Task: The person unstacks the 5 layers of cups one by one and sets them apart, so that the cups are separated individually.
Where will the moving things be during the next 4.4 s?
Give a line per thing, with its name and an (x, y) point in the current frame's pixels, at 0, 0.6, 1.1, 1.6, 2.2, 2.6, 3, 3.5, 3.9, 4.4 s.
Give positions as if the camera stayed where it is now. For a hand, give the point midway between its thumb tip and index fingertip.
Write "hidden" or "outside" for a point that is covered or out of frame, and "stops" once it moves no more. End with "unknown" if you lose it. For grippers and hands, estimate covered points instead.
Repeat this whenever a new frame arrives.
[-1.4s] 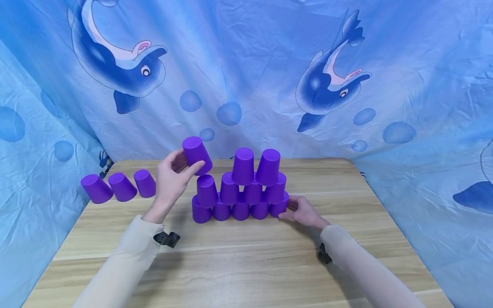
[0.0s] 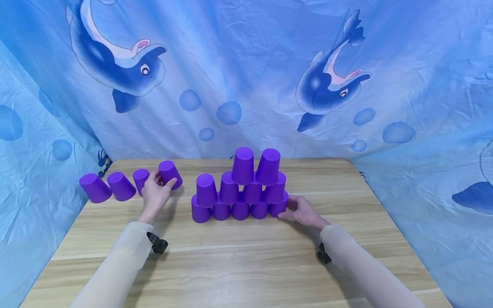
left hand: (160, 175) (157, 180) (157, 181) (156, 181) (155, 172) (159, 158) (182, 146) (216, 153) (231, 159) (238, 161)

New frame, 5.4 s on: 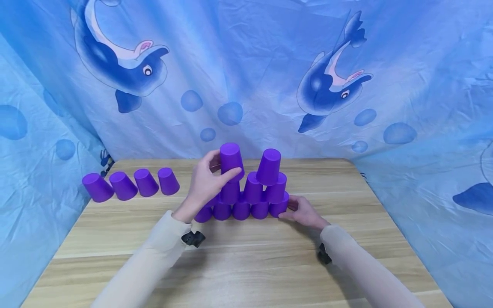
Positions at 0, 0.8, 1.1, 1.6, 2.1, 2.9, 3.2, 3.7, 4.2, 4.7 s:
purple plastic cup: (232, 162) (197, 161) (181, 165) (155, 176) (134, 191) (98, 208) (91, 208) stops
left hand: (229, 160) (193, 160) (177, 165) (150, 177) (126, 192) (89, 208) (81, 208) (77, 207) (76, 206) (73, 204)

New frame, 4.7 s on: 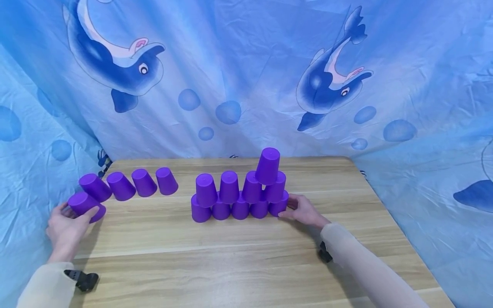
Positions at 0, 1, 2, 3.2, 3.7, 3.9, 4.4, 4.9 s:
purple plastic cup: (267, 166) (267, 166) (267, 166) (269, 165) (269, 165) (266, 163) (251, 157) (205, 156)
left hand: (70, 206) (122, 171) (240, 168) (266, 163) (266, 163) (264, 161) (246, 156) (198, 155)

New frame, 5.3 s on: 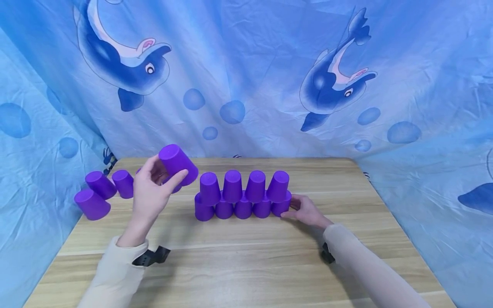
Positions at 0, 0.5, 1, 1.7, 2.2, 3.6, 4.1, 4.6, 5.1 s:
purple plastic cup: (179, 165) (150, 180) (136, 198) (118, 207) (117, 205) hidden (115, 203) stops
left hand: (171, 163) (142, 180) (126, 198) (107, 207) (103, 205) (131, 179) (172, 180) (201, 184) (207, 186)

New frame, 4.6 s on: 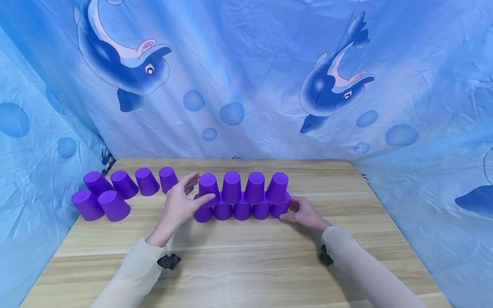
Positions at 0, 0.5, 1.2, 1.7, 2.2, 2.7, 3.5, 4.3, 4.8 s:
purple plastic cup: (209, 189) (208, 189) (205, 188) (190, 187) (174, 190) (159, 197) (144, 205) (139, 203) (140, 203)
left hand: (200, 185) (206, 187) (203, 186) (185, 184) (169, 186) (153, 193) (135, 201) (130, 202) (128, 195)

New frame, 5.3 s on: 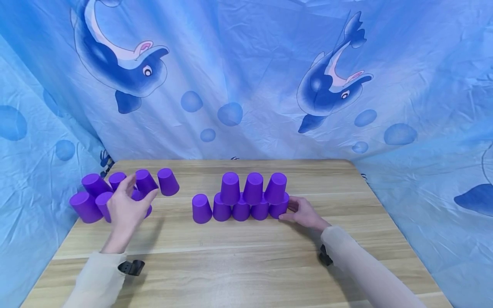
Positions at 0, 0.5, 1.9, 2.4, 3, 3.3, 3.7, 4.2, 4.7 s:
purple plastic cup: (230, 188) (230, 188) (231, 187) (230, 187) (214, 184) (198, 182) (179, 185) (165, 192) (163, 195)
left hand: (139, 183) (193, 187) (227, 186) (226, 185) (207, 182) (190, 179) (170, 182) (156, 189) (152, 192)

